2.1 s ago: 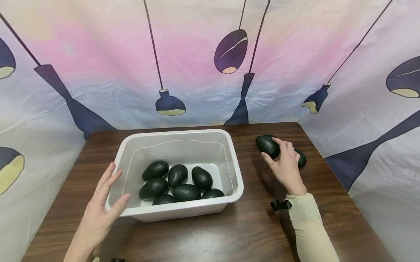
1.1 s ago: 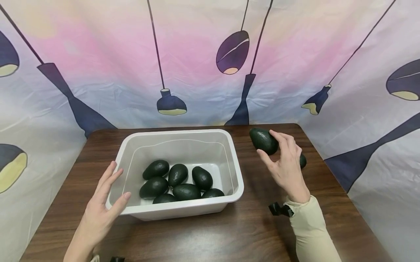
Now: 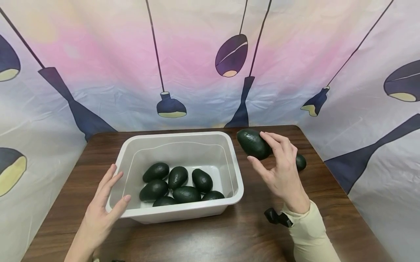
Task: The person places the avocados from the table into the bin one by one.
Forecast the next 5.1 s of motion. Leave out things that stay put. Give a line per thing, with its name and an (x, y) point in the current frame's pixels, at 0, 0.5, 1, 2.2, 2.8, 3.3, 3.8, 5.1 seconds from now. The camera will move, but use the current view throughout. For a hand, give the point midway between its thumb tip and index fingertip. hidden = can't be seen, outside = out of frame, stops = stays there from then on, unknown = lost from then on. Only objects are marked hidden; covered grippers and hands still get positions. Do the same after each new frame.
dark green avocado: (254, 144) (243, 150) (238, 151) (228, 159) (221, 162) (213, 167) stops
right hand: (250, 146) (240, 151) (235, 154) (225, 161) (219, 164) (228, 160) (248, 151) (291, 149)

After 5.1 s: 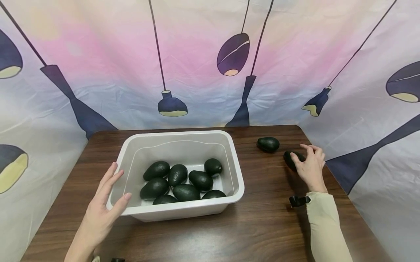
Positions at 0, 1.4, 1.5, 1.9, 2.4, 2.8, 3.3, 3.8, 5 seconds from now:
dark green avocado: (294, 160) (294, 158) (294, 158) (295, 158) (294, 154) (292, 149) (289, 143) (287, 138) (276, 136)
right hand: (292, 149) (290, 155) (290, 155) (290, 155) (290, 150) (287, 145) (283, 140) (280, 136) (269, 135)

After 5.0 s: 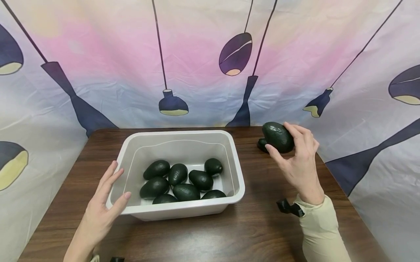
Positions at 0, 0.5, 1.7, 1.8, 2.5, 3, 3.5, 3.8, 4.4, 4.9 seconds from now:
dark green avocado: (278, 137) (271, 138) (247, 147) (245, 148) (235, 153) (229, 158) (215, 170) (189, 175) stops
right hand: (271, 136) (264, 136) (240, 146) (238, 146) (227, 153) (221, 158) (219, 159) (223, 157) (256, 132) (271, 133)

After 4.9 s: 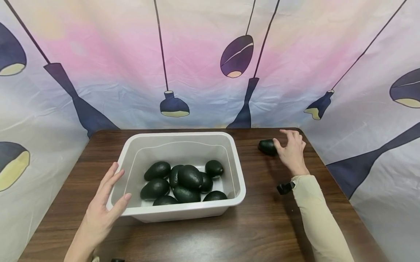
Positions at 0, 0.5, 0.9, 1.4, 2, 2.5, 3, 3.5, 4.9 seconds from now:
dark green avocado: (269, 147) (268, 146) (266, 146) (266, 147) (270, 146) (274, 143) (272, 138) (270, 133) (239, 126)
right hand: (272, 135) (267, 142) (266, 143) (265, 146) (267, 146) (271, 142) (269, 137) (268, 134) (252, 130)

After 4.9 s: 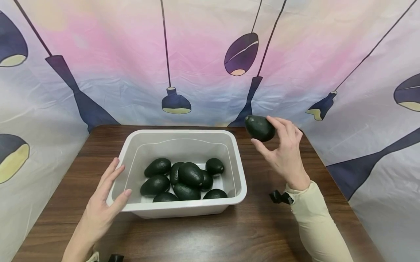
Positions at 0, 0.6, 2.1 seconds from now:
dark green avocado: (260, 128) (255, 130) (233, 144)
right hand: (255, 129) (251, 132) (230, 144)

